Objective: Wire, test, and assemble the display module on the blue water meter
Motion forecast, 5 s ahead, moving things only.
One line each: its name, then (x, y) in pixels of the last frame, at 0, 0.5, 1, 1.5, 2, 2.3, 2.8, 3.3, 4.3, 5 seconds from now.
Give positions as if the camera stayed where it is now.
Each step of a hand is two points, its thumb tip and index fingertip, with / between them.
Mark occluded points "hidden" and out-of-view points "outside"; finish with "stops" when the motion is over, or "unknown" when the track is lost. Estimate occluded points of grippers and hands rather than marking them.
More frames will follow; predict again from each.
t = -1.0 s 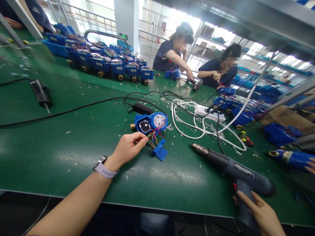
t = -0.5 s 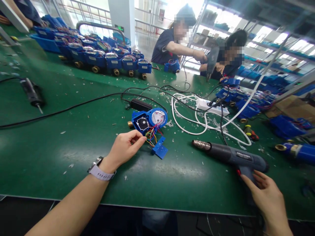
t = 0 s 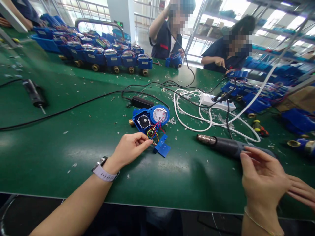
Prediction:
right hand: (241, 153)/(247, 147) (164, 143)/(162, 138) (157, 147)/(155, 143) (157, 146)/(155, 144) (157, 145)/(155, 144) (157, 145)/(155, 144) (157, 145)/(155, 145) (158, 143)/(153, 144) unknown

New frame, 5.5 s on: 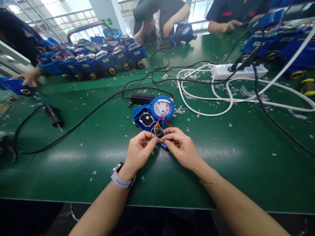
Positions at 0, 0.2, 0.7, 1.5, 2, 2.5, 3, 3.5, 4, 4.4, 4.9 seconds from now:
right hand: (165, 141)/(160, 142) (163, 141)/(160, 142) (165, 136)/(164, 142) (163, 142)/(160, 145) (165, 140)/(165, 146) (169, 136)/(164, 145) (164, 142)/(164, 146) (159, 143)/(160, 145) (163, 141)/(160, 146) (159, 144)/(161, 146) (166, 139)/(161, 143)

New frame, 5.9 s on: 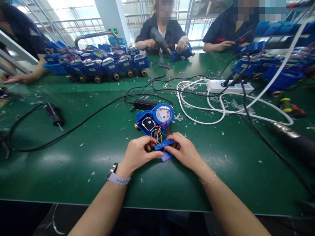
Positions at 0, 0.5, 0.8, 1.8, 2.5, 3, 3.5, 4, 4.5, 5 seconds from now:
blue LCD display module with wires: (165, 149) (170, 151) (172, 152) (163, 145) (168, 143) (173, 139) (177, 134) (171, 141) (169, 142) (172, 140)
left hand: (162, 150)/(157, 145) (158, 142)/(154, 143) (166, 149)/(164, 144) (163, 154)/(168, 138) (155, 137)/(155, 148) (160, 142)/(162, 144) (157, 139)/(156, 140) (159, 140)/(157, 143) (160, 142)/(155, 144) (158, 140)/(159, 141)
right hand: (165, 147)/(165, 142) (172, 140)/(175, 132) (174, 138)/(179, 130) (161, 155)/(165, 136) (163, 152)/(169, 128) (166, 149)/(173, 126) (171, 143)/(177, 125) (164, 150)/(174, 127) (161, 151)/(170, 132) (164, 148)/(173, 130)

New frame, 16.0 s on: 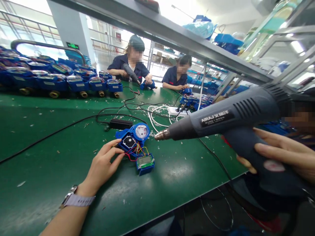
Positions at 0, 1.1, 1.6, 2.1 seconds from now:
dark gray heat gun: (235, 118) (205, 151) stops
right hand: (251, 152)/(239, 135) (214, 134)/(215, 135) (199, 130)/(201, 129) (191, 121)/(192, 120)

